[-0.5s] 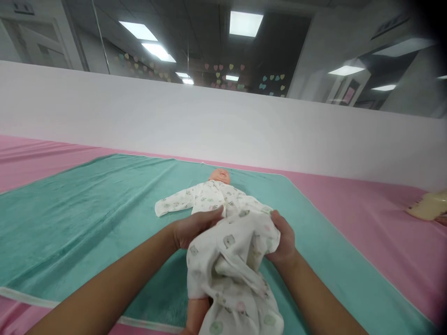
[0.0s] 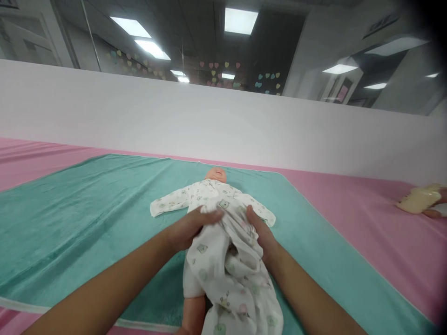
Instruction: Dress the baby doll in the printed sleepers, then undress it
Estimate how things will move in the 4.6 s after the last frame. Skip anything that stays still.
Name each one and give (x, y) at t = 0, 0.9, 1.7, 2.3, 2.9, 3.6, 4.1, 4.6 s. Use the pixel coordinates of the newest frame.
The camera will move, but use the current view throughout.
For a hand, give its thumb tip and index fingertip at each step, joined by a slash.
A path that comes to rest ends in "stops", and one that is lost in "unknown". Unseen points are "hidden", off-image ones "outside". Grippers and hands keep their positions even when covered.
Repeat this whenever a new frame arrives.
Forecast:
white printed baby pants: (234, 270) (225, 270) (220, 264) (220, 263) (220, 257) (220, 253) (222, 328) outside
left hand: (224, 212)/(235, 216) (221, 205)/(227, 208) (221, 204)/(232, 201) (229, 220)/(238, 220) (217, 219)/(229, 205) (226, 242)/(228, 246) unknown
right hand: (247, 210)/(224, 214) (239, 239)/(216, 219) unknown

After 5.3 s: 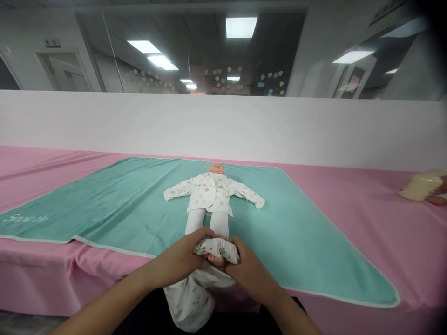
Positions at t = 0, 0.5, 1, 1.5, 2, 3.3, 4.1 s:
white printed baby pants: (203, 277) (213, 259) (206, 244) (197, 232) (194, 220) (198, 225) (198, 227)
left hand: (206, 260)/(221, 243) (215, 234)/(222, 228) (208, 211)/(209, 214) (193, 190)/(197, 195) (188, 186)/(193, 194) (194, 191)/(202, 194) (191, 191)/(202, 194)
right hand: (216, 261)/(222, 254) (240, 241)/(235, 236) (238, 226)/(235, 225) (237, 224)/(233, 209) (189, 201)/(190, 205) (198, 196)/(195, 193) (199, 217)/(194, 210)

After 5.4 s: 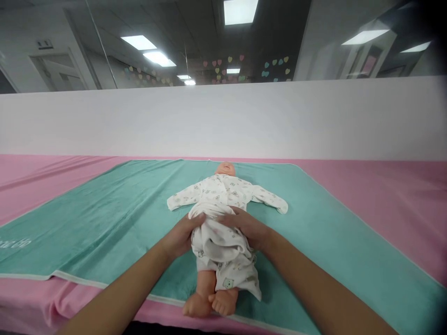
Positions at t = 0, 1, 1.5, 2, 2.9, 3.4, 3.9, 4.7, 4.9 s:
white printed baby pants: (223, 249) (229, 250) (233, 257) (211, 288) (213, 291) (219, 290) (221, 265) (223, 256) (221, 253)
left hand: (207, 215)/(218, 208) (213, 230)/(220, 210) (211, 228)/(219, 221) (205, 279)/(195, 274) (207, 288)/(203, 268) (199, 319)/(205, 280) (196, 269)/(193, 261) (217, 215)/(224, 201) (214, 207)/(219, 203)
right hand: (220, 225)/(209, 215) (220, 238)/(210, 226) (229, 245)/(218, 235) (219, 266)/(200, 251) (216, 289)/(198, 255) (234, 302)/(196, 251) (225, 268)/(203, 240) (228, 215)/(224, 210) (224, 214)/(222, 212)

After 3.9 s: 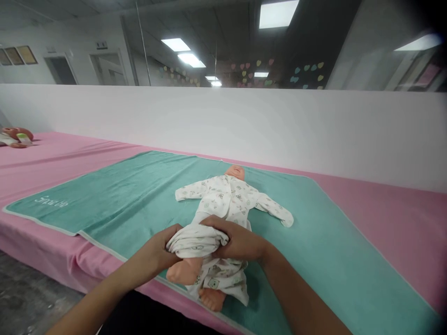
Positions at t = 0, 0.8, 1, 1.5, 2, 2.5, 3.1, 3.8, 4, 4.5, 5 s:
white printed baby pants: (212, 259) (214, 251) (214, 249) (208, 247) (211, 249) (212, 252) (207, 251) (223, 244) (221, 245) (220, 244) (222, 235)
white printed baby shirt: (228, 199) (228, 199) (228, 199) (213, 189) (215, 188) (225, 192) (218, 186) stops
left hand: (188, 256)/(187, 248) (216, 212)/(225, 200) (215, 204)/(221, 201) (185, 191)/(187, 183) (212, 213)/(210, 223) (214, 223)/(214, 230) (204, 214)/(206, 211) (209, 208)/(207, 208) (209, 204)/(208, 206) (213, 201)/(216, 197) (215, 192)/(213, 195)
right hand: (213, 261)/(198, 231) (225, 213)/(222, 208) (222, 212)/(221, 210) (226, 208)/(229, 201) (232, 206)/(237, 213) (268, 191)/(268, 203) (213, 227)/(219, 232) (240, 211)/(249, 213) (234, 213)/(242, 212) (236, 207)/(238, 209) (236, 200)/(235, 198)

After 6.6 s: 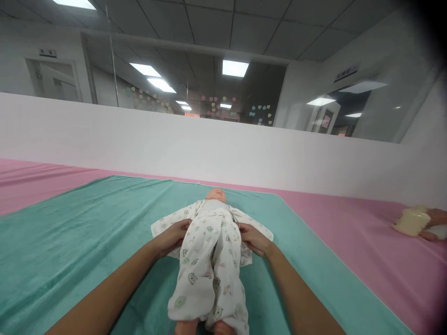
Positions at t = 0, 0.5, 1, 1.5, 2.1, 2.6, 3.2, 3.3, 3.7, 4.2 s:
right hand: (236, 238)/(233, 234) (233, 225)/(233, 226) (229, 222)/(230, 224) (228, 226)/(229, 222) (234, 223)/(233, 221) (233, 232)/(234, 230) (232, 220)/(236, 224) (232, 216)/(235, 221) (229, 219)/(231, 223) (230, 226)/(229, 223)

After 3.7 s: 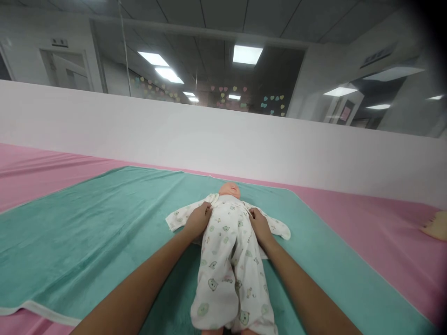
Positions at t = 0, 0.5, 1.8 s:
right hand: (248, 213)/(249, 218) (248, 220)/(247, 217) (257, 218)/(260, 210)

